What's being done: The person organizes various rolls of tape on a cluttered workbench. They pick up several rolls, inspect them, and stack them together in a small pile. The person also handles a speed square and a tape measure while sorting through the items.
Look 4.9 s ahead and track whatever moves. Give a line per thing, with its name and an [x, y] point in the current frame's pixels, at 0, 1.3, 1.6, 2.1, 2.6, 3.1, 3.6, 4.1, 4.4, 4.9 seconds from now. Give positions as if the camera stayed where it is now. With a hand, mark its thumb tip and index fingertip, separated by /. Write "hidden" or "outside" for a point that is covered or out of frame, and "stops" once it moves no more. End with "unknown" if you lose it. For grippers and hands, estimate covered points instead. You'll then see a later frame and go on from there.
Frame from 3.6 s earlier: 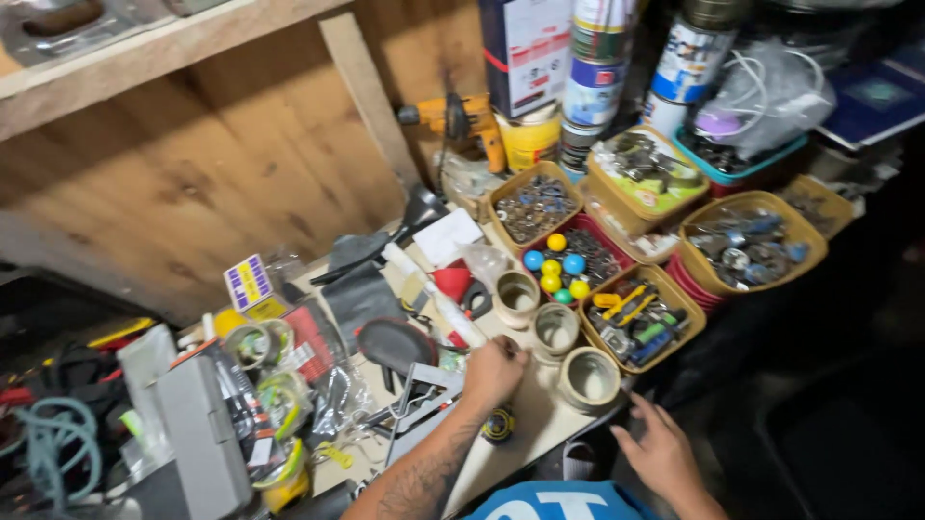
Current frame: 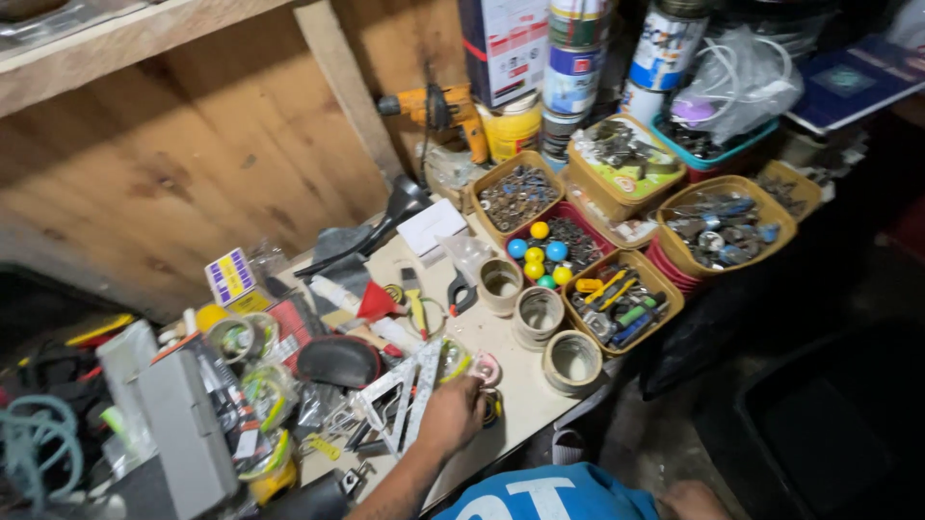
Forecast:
beige masking tape roll: [234, 338] [234, 338] [241, 338] [243, 308] [484, 270] [505, 268] stops
metal speed square: [405, 393] [405, 393] [405, 393] [405, 393] [405, 393] [408, 391] [411, 388] [413, 392] [411, 394] [390, 364]
left hand: [481, 395]/[483, 392] [290, 434]/[273, 421] [295, 365]/[277, 351] [262, 305]/[264, 304] [466, 303]/[483, 286] [488, 293]/[493, 268] [429, 420]/[381, 391] [387, 432]/[379, 418] [401, 424]/[392, 428] [383, 397]/[379, 402]
right hand: [645, 504]/[633, 483] [481, 421]/[480, 420] [501, 426]/[497, 414] [594, 432]/[590, 426] [589, 425]/[586, 418] [631, 449]/[626, 443] [556, 430]/[552, 424] [498, 436]/[497, 434] [512, 436]/[510, 434] [513, 427]/[512, 421]

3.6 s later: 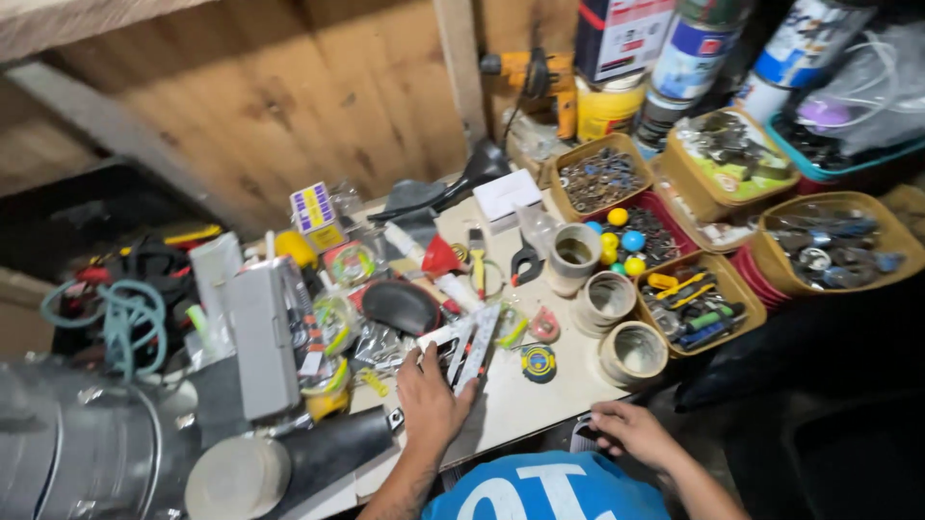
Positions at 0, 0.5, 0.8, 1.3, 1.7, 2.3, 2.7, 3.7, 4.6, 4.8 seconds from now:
metal speed square: [462, 347] [463, 352] [462, 352] [450, 319] [390, 307] stops
plastic-wrapped tape roll: [507, 325] [507, 325] [507, 325] [507, 325] [498, 323] [509, 309] [513, 348] [511, 342] [498, 360] [500, 367]
left hand: [473, 381]/[432, 344] [430, 383]/[422, 370] [445, 379]/[434, 381] [433, 350]/[427, 354] [399, 359]/[389, 360] [445, 377]/[432, 363] [487, 352]/[481, 338] [476, 347]/[477, 351] [488, 374]/[490, 393] [489, 379]/[486, 401]
right hand: [594, 418]/[590, 413] [535, 411]/[533, 410] [549, 415]/[546, 412] [550, 406]/[550, 401] [505, 372]/[502, 363] [520, 328]/[521, 321] [535, 323]/[531, 309] [544, 330]/[551, 318] [524, 332]/[517, 334] [523, 338]/[518, 337]

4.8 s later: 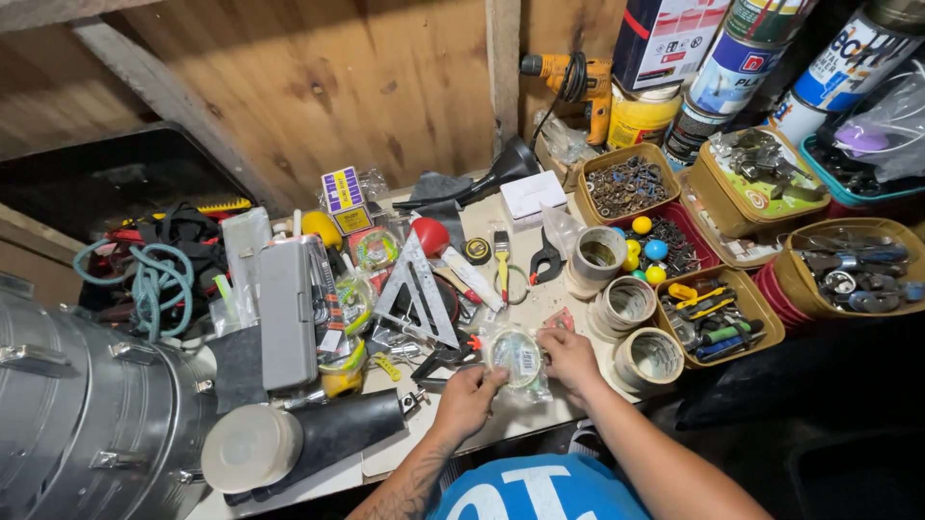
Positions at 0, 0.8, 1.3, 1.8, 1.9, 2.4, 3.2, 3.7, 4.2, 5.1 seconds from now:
plastic-wrapped tape roll: [515, 358] [568, 369] [596, 397] [524, 338] [521, 331] [525, 336] [522, 329] stops
thin white tape roll with green core: [510, 285] [510, 285] [507, 279] [481, 305] [484, 295] [506, 315] [531, 343] [556, 372] [560, 375] [565, 357]
left hand: [503, 370]/[498, 390] [514, 333]/[512, 326] [510, 295]/[509, 287] [480, 323]/[471, 311] [484, 331]/[476, 315] [490, 355]/[499, 342] [498, 355]/[494, 336] [506, 363]/[509, 345] [514, 358]/[521, 339] [516, 356]/[520, 335]
right hand: [538, 333]/[533, 333] [600, 359]/[600, 359] [623, 387]/[621, 391] [554, 348]/[561, 329] [541, 339]/[551, 318] [548, 331]/[546, 331] [557, 342]/[555, 316] [582, 360]/[582, 345] [570, 398]/[594, 360] [576, 395]/[589, 358]

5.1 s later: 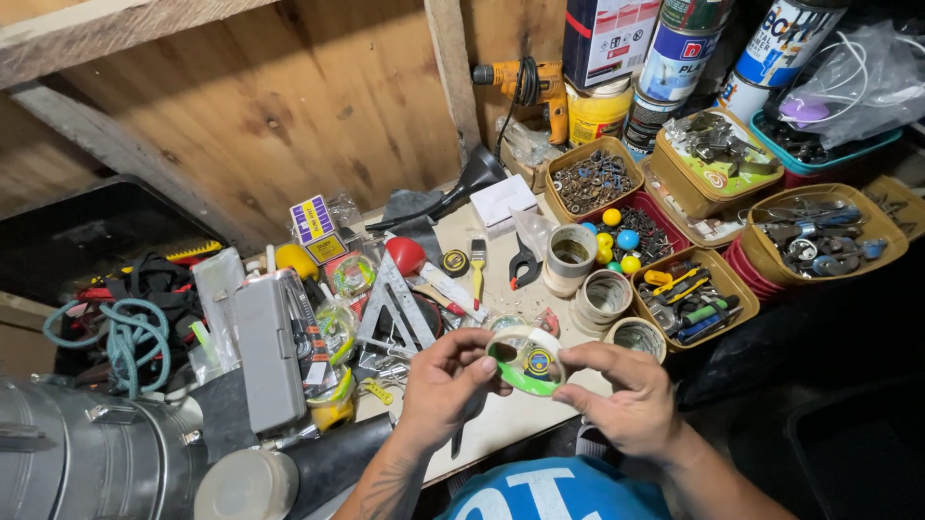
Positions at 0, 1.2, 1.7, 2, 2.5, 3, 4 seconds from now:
thin white tape roll with green core: [526, 363] [502, 379] [486, 379] [488, 377] [496, 373] [493, 372] [505, 376]
left hand: [493, 363]/[496, 342] [515, 412]/[485, 337] [509, 421]/[465, 340] [511, 418]/[467, 338] [515, 412]/[472, 333] [517, 407]/[471, 334] [517, 405]/[471, 341]
right hand: [555, 395]/[563, 357] [521, 420]/[536, 402] [508, 418]/[515, 403] [508, 418]/[515, 400] [515, 413]/[532, 410] [513, 413]/[522, 391] [536, 406]/[550, 365]

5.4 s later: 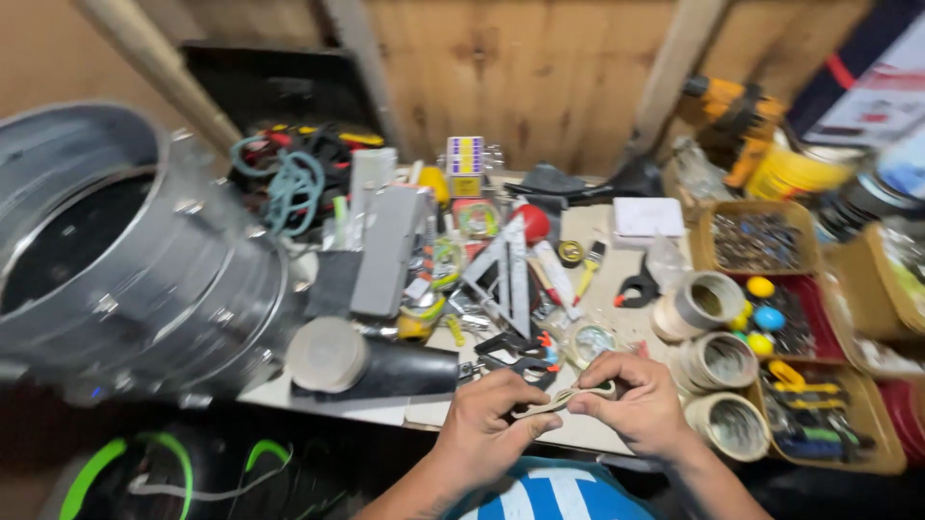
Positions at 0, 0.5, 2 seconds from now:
thin white tape roll with green core: [561, 400] [481, 413] hidden
left hand: [558, 420]/[549, 401] [454, 446]/[448, 444] outside
right hand: [569, 404]/[584, 388] [496, 413]/[484, 388] [529, 413]/[520, 392]

